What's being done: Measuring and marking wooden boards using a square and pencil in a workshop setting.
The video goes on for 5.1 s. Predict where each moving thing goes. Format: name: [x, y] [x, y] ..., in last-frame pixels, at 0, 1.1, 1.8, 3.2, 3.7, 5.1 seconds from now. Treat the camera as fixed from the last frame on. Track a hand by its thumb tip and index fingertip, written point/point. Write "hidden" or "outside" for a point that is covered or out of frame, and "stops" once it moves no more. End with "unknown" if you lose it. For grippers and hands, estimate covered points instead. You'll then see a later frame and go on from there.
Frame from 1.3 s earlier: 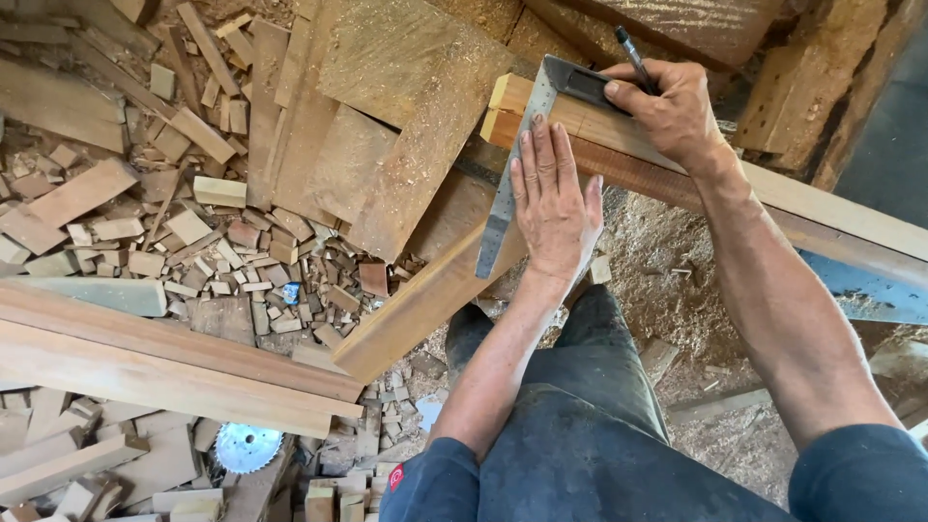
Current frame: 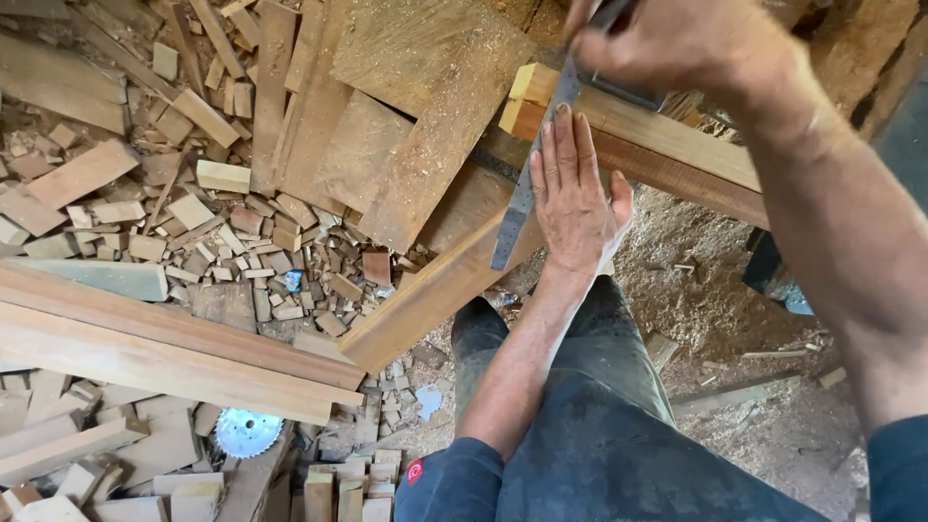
metal try square with black handle: [548, 133] outside outside [623, 70] [628, 58] [643, 67]
black marking pen: [608, 15] [752, 331] outside [553, 243] [583, 305] [644, 168]
left hand: [616, 175]/[578, 121] [496, 396]/[483, 356] outside [542, 191]/[590, 135] [539, 184]/[591, 134] [547, 182]/[606, 131]
right hand: [586, 30]/[567, 30] [806, 274]/[780, 299] outside [573, 167]/[558, 189] [559, 287]/[557, 278] [634, 157]/[633, 145]

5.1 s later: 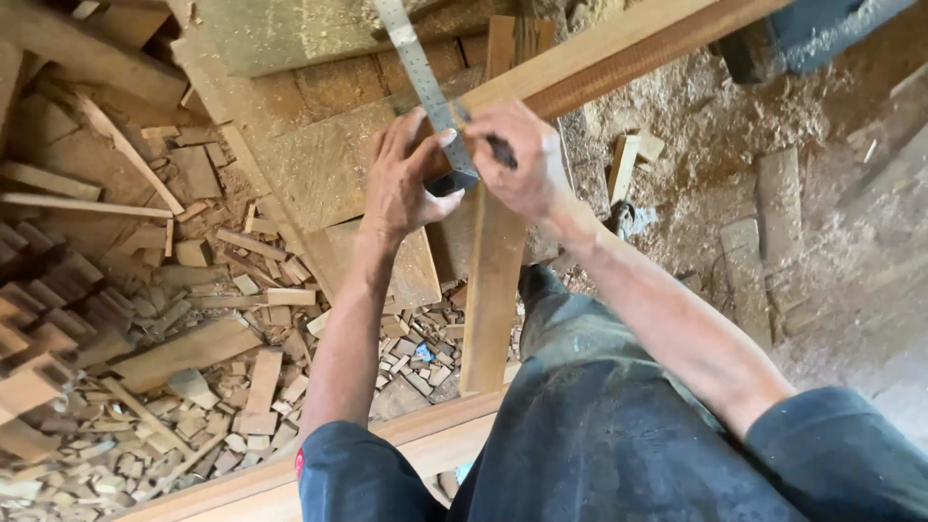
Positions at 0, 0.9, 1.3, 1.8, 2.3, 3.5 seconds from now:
metal try square with black handle: [426, 87] [447, 118] [874, 318] outside outside outside
black marking pen: [490, 141] [689, 278] hidden hidden hidden outside
left hand: [458, 192]/[451, 136] [466, 197]/[466, 167] [764, 317]/[769, 292] outside outside outside
right hand: [476, 141]/[467, 137] [667, 293]/[661, 285] [775, 245]/[772, 242] [919, 322]/[911, 325] unknown

